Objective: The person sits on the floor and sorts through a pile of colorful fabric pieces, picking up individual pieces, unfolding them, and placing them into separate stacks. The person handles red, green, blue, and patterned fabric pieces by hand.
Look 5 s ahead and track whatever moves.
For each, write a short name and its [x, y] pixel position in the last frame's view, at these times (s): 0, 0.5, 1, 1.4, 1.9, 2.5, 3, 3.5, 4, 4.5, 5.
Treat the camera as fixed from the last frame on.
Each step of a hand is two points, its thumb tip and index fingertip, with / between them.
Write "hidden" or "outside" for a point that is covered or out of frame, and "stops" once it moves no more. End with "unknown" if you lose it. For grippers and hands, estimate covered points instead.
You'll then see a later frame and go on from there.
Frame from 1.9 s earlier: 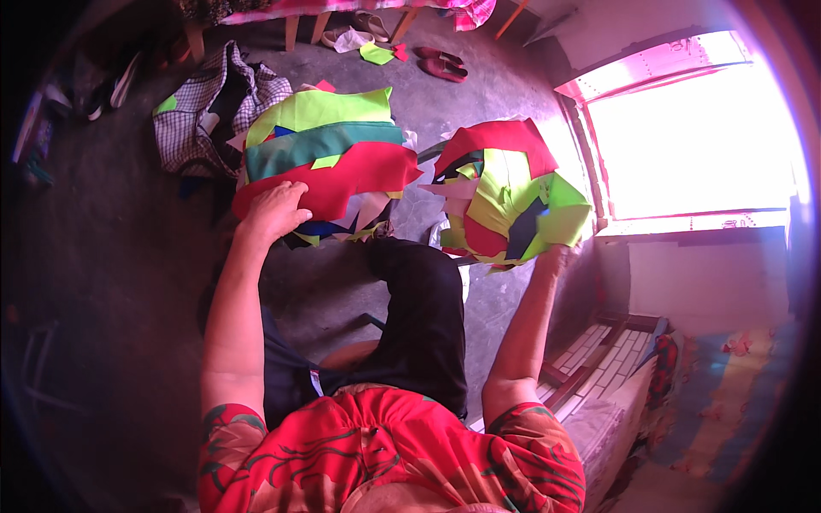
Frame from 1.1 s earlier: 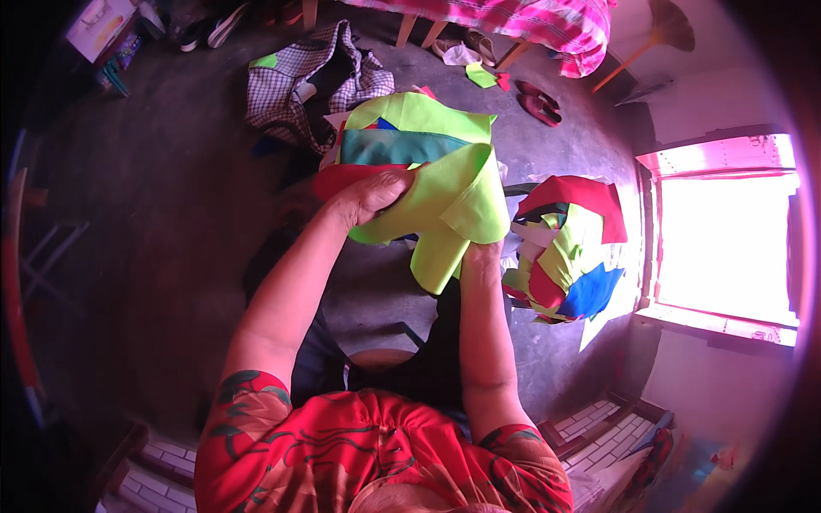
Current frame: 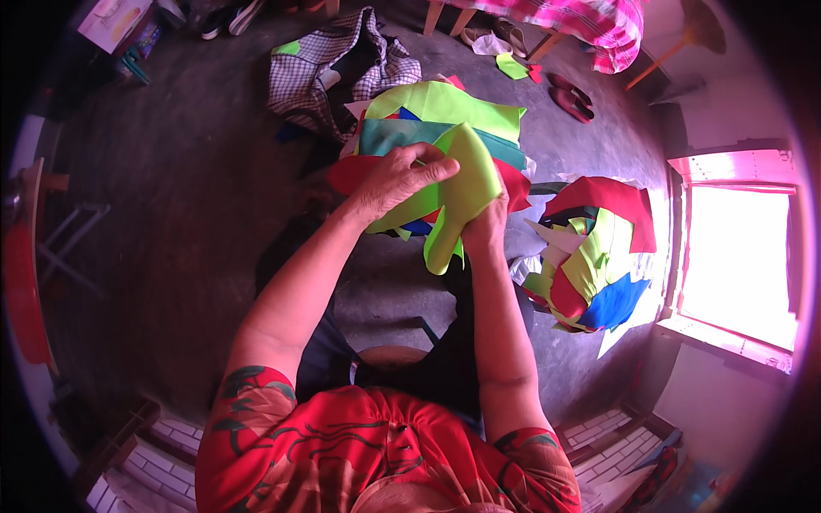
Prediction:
long neon green fabric strip: [464, 169] [404, 143] [440, 145] [458, 151] [452, 179] [447, 196] [439, 194] stops
wide neon green fabric piece: [443, 244] [434, 248] [442, 231] [478, 230] [511, 238] [526, 231] [506, 221] [459, 231] [423, 186] [418, 177] [416, 133]
left hand: [453, 172]/[444, 164] [395, 121]/[402, 106] [389, 141]/[415, 117] [414, 166]/[420, 143] [388, 189]/[392, 166] [383, 199]/[398, 184] [374, 174]/[379, 160] [462, 186]/[462, 197] [427, 155]/[435, 146] [381, 121]/[377, 109] [327, 98]/[316, 91]
right hand: [470, 176]/[467, 160] [444, 180]/[429, 182] [516, 186]/[466, 159] [540, 174]/[520, 154] [544, 176]/[545, 167] [571, 191]/[593, 185] [559, 180]/[550, 171] [512, 173]/[494, 161] [448, 193]/[448, 171] [465, 171]/[463, 159] [425, 130]/[421, 119]

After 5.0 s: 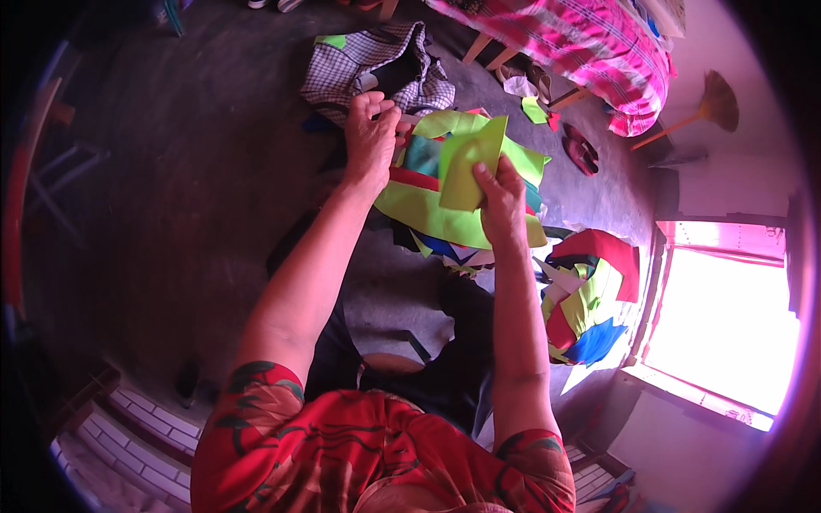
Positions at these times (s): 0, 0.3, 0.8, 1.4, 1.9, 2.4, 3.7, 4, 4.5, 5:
wide neon green fabric piece: [471, 163] [445, 131] [451, 150] stops
rectangular blue fabric piece: hidden hidden hidden hidden hidden hidden hidden [587, 364] [589, 351] [567, 373]
left hand: [398, 107]/[386, 96] [395, 105]/[383, 97] [402, 108]/[391, 100] [424, 125]/[417, 116] [426, 130]/[421, 123] [434, 138]/[430, 132] [440, 143]/[438, 141] [438, 143]/[437, 141] [439, 146]/[437, 144] [443, 152]/[443, 150]
right hand: [482, 163]/[477, 151] [473, 143]/[475, 132] [488, 168]/[502, 148] [559, 313]/[564, 305] [566, 343]/[596, 346] [572, 342]/[589, 338] [579, 335]/[588, 329] [605, 368]/[603, 359] [606, 344]/[608, 351] [597, 343]/[601, 342]

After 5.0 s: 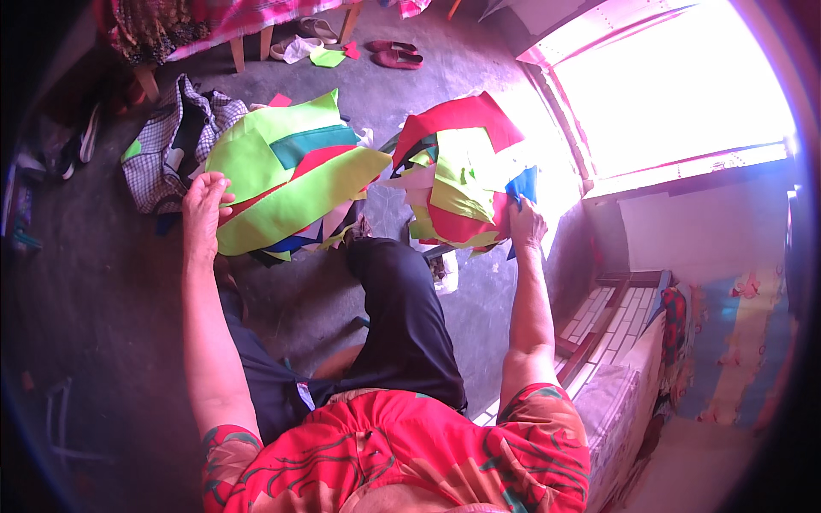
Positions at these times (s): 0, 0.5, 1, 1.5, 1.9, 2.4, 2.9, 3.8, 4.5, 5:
teal green fabric piece: hidden [543, 186] [330, 170] [287, 197] [287, 193] [279, 198] [277, 200] [190, 183] [198, 182] [209, 168]
pointed blue fabric piece: [522, 185] [562, 184] [353, 134] [294, 164] [302, 162] [274, 190] [264, 183] [191, 151] [174, 170] [174, 170]
rectangular blue fabric piece: [512, 248] [523, 224] [359, 238] [327, 243] [321, 243] [300, 241] [309, 235] [296, 157] [318, 179] [291, 240]
left hand: [222, 179]/[223, 176] [228, 179]/[229, 177] [266, 189]/[289, 176] [260, 179]/[261, 163] [255, 182]/[247, 182] [265, 179]/[275, 182] [261, 194]/[269, 182] [178, 178]/[181, 171] [182, 175]/[188, 171] [194, 174]/[201, 158]
right hand: [517, 202]/[523, 197] [569, 192]/[563, 187] [390, 151]/[364, 148] [323, 175]/[309, 173] [318, 171]/[307, 170] [291, 200]/[284, 188] [309, 179]/[296, 180] [311, 94]/[291, 98] [319, 141]/[314, 142] [280, 184]/[265, 199]

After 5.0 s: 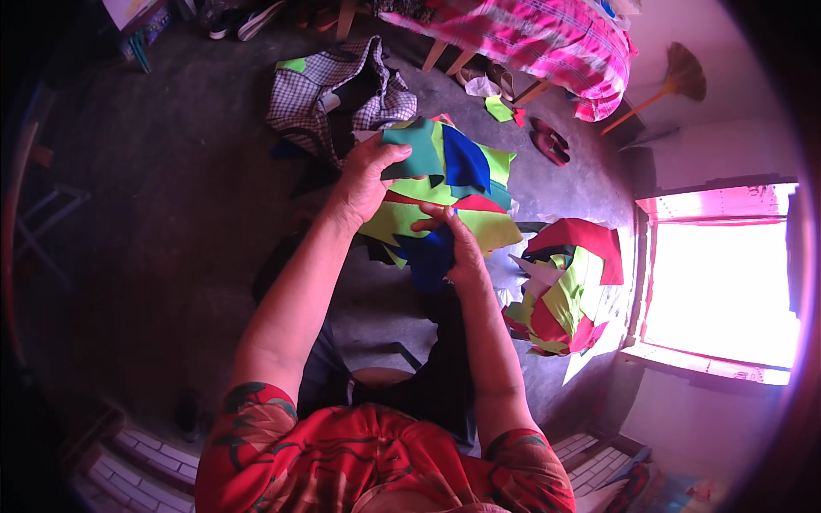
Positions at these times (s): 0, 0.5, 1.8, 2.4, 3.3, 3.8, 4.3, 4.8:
teal green fabric piece: [413, 150] [449, 191] [485, 170] stops
rectangular blue fabric piece: [428, 256] [437, 243] [460, 188] [455, 188] [457, 189] [456, 184] [490, 210] [440, 242]
left hand: [406, 147]/[415, 137] [443, 192]/[448, 182] [429, 182]/[425, 189] [426, 180]/[422, 187] [424, 179]/[420, 187] [423, 178]/[419, 185] [436, 188]/[429, 189] [440, 236]/[441, 220]
right hand: [453, 207]/[426, 207] [468, 200]/[452, 192] [455, 193]/[460, 179] [450, 188]/[456, 181] [449, 188]/[456, 183] [447, 183]/[452, 181] [525, 188]/[521, 185] [475, 212]/[465, 206]

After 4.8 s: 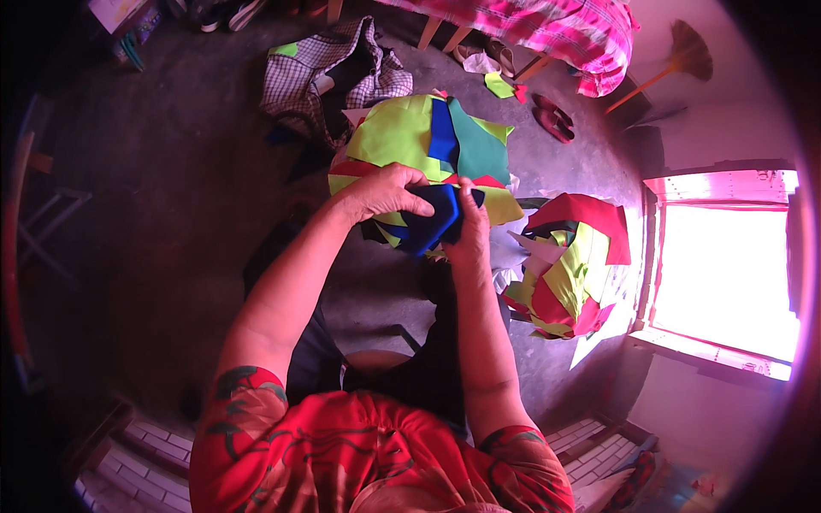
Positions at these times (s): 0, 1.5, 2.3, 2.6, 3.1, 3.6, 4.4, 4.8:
rectangular blue fabric piece: [432, 218] [406, 170] [405, 174] [404, 173] [406, 175] [405, 175] [390, 162] [378, 156]
left hand: [432, 212]/[434, 196] [395, 211]/[403, 195] [390, 195]/[379, 179] [390, 184]/[375, 174] [383, 179]/[373, 166] [381, 182]/[374, 171] [390, 189]/[396, 163] [395, 211]/[403, 175]
right hand: [469, 186]/[459, 181] [429, 197]/[438, 174] [428, 195]/[436, 178] [426, 196]/[436, 177] [425, 193]/[434, 176] [425, 190]/[438, 173] [418, 186]/[434, 168] [428, 195]/[444, 171]

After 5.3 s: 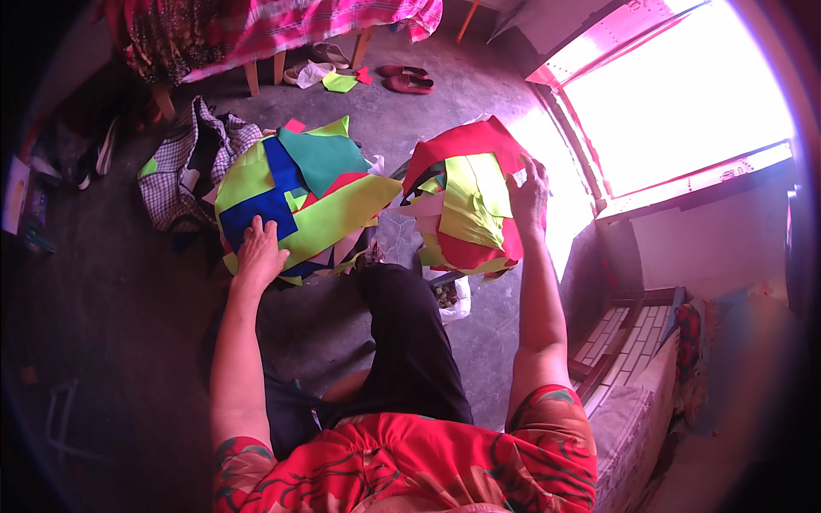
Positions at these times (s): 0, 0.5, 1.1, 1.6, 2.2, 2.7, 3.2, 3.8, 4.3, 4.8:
long red fabric piece: [470, 139] [464, 141] [527, 150] [340, 175] [314, 223] [275, 203] [261, 187] [320, 180] [330, 188] [305, 221]
left hand: [282, 253]/[271, 226] [280, 257]/[268, 225] [279, 254]/[267, 224] [276, 220]/[282, 209] [241, 197]/[271, 192] [242, 198]/[244, 181] [222, 194]/[224, 177] [228, 198]/[233, 192] [232, 200]/[242, 197] [243, 200]/[257, 201]
right hand: [509, 177]/[523, 153] [515, 172]/[518, 160] [579, 149]/[576, 146] [405, 159]/[390, 145] [348, 184]/[336, 182] [329, 188]/[307, 196] [266, 256]/[276, 209] [354, 163]/[342, 164] [362, 162]/[360, 155] [277, 230]/[277, 214]

